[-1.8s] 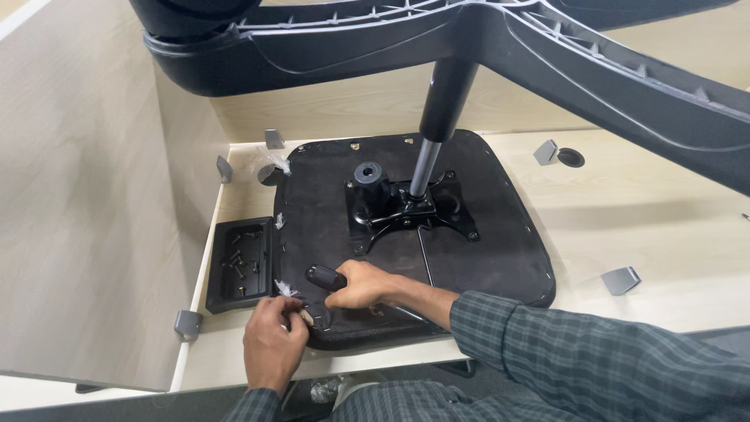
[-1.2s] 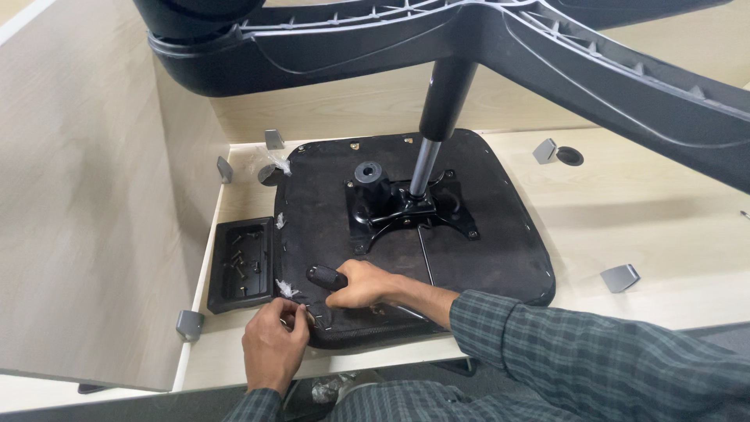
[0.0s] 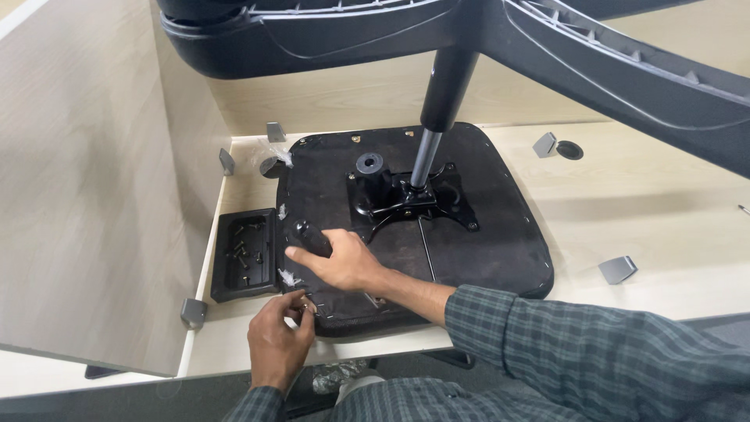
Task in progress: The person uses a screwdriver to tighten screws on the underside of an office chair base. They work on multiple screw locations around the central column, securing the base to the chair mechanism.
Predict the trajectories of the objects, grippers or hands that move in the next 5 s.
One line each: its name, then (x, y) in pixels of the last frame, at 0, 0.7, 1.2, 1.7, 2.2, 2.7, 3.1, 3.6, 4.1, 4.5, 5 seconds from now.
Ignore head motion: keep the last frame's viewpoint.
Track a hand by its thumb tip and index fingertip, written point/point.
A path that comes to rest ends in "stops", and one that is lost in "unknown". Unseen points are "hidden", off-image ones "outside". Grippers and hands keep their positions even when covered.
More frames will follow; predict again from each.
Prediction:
black-handled screwdriver: (316, 243) (305, 251) (296, 259) (299, 260) (272, 269) (291, 267) (279, 261) (266, 262) (315, 245) (331, 267) (328, 269)
small metal screw: (301, 307) (300, 309) (302, 310) (300, 308) hidden hidden hidden hidden (304, 312) (291, 316) (289, 317)
left hand: (309, 308)/(302, 293) (308, 307)/(297, 291) (310, 314)/(306, 299) (307, 309)/(299, 299) (309, 311)/(302, 310) (308, 310)/(300, 308) (310, 312)/(302, 308) (309, 313)/(301, 308) (307, 311)/(304, 302) (308, 305)/(303, 309) (305, 302)/(296, 315)
right hand: (293, 254)/(314, 265) (272, 271)/(307, 276) (261, 286)/(292, 282) (267, 290)/(300, 280) (271, 300)/(278, 275) (272, 305)/(295, 277) (274, 290)/(276, 268) (275, 297)/(277, 276) (301, 264)/(325, 269) (319, 293)/(337, 290) (318, 300)/(338, 296)

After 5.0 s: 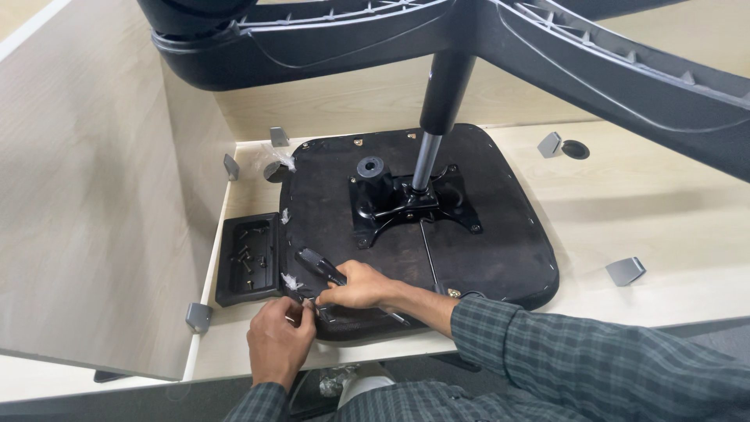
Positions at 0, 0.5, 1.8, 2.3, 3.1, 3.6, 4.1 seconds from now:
small metal screw: (292, 320) hidden hidden hidden (302, 309) (307, 300) (295, 322)
left hand: (308, 304)/(300, 318) (313, 309)/(307, 308) (313, 307)/(299, 324) (310, 300)/(302, 317) (302, 312)/(303, 303) (311, 301)/(304, 311) (313, 309)/(310, 297)

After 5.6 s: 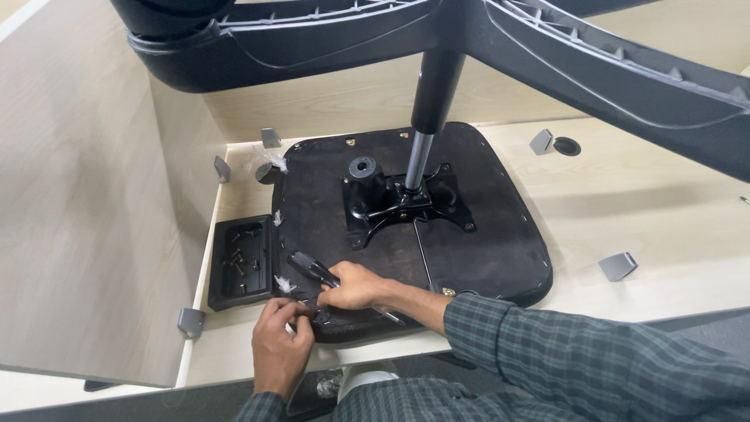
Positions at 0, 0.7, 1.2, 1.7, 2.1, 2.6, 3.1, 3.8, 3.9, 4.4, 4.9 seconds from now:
black-handled screwdriver: (325, 275) (318, 267) (302, 245) (290, 265) (281, 266) (284, 270) (282, 265) (265, 258) (262, 255) (254, 270) (257, 280)
small metal screw: (289, 328) (298, 312) (301, 305) hidden hidden hidden (296, 313) hidden hidden hidden hidden
left hand: (303, 317)/(309, 313) (302, 313)/(302, 310) (307, 312)/(294, 297) (306, 313)/(299, 305) (303, 313)/(300, 308) (301, 311)/(297, 306) (305, 312)/(295, 306) (301, 316)/(293, 311) (301, 313)/(294, 305) (300, 316)/(295, 311) (301, 317)/(297, 309)
right hand: (322, 303)/(336, 298) (311, 283)/(324, 296) (282, 268)/(294, 272) (273, 289)/(286, 284) (267, 291)/(287, 286) (278, 297)/(279, 292) (267, 298)/(299, 285) (259, 296)/(268, 272) (265, 292)/(264, 271) (263, 304)/(260, 276) (264, 310)/(262, 292)

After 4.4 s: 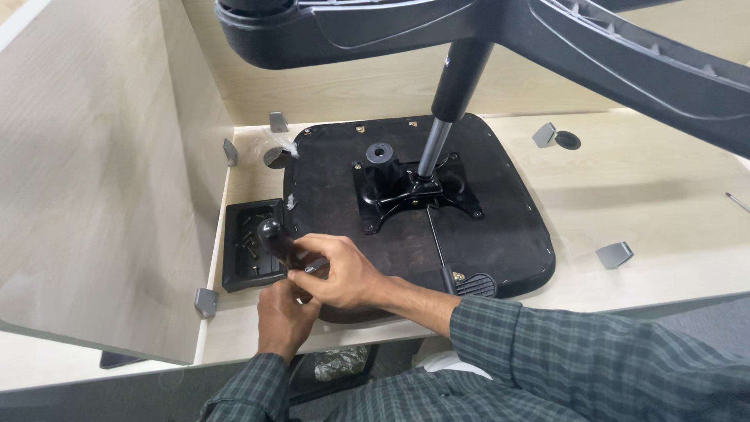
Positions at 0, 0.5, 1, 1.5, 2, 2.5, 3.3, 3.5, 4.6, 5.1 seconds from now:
black-handled screwdriver: (280, 245) (284, 255) (298, 239) (299, 244) (281, 240) (315, 257) stops
right hand: (290, 277)/(285, 251) (291, 283)/(288, 266) (299, 273)/(293, 256) (297, 268)/(288, 257) (282, 268)/(282, 259) (310, 284)/(319, 284) (322, 287)/(335, 283) stops

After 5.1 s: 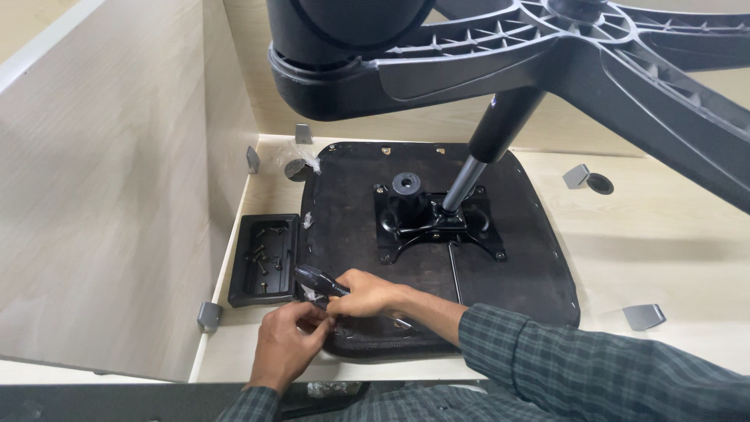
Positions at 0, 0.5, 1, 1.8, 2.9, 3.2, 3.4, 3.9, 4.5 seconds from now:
left hand: (330, 322)/(325, 321) (329, 322)/(317, 327) (330, 325)/(320, 324) (331, 323)/(320, 323) (332, 321)/(322, 322) (332, 322)/(323, 321) (329, 323)/(325, 313) (332, 322)/(324, 311) (332, 322)/(323, 301)

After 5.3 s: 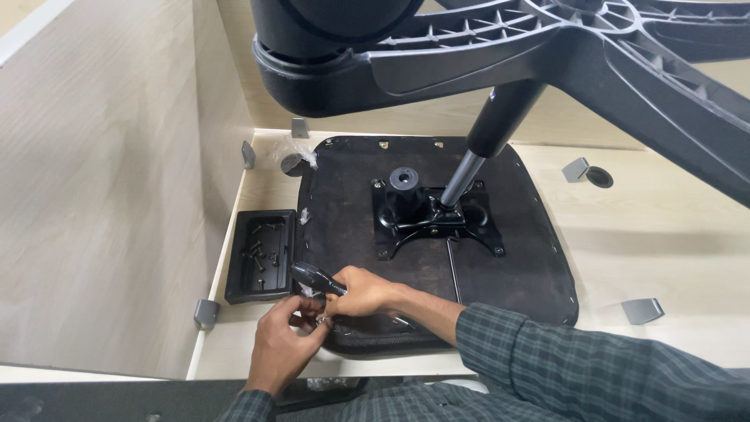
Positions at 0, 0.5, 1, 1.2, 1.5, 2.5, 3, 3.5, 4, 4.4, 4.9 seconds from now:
black-handled screwdriver: (326, 282) (326, 283) (325, 282) (330, 274) (331, 277) (328, 280) (323, 247) (312, 252) (298, 278) (296, 280) (314, 265)
right hand: (331, 311)/(344, 306) (330, 313)/(344, 307) (330, 312)/(343, 306) (317, 298)/(331, 304) (328, 306)/(348, 304) (329, 307)/(343, 308) (306, 260)/(316, 275) (292, 278)/(314, 287) (285, 301)/(304, 300) (284, 307)/(295, 291) (300, 289)/(303, 283)

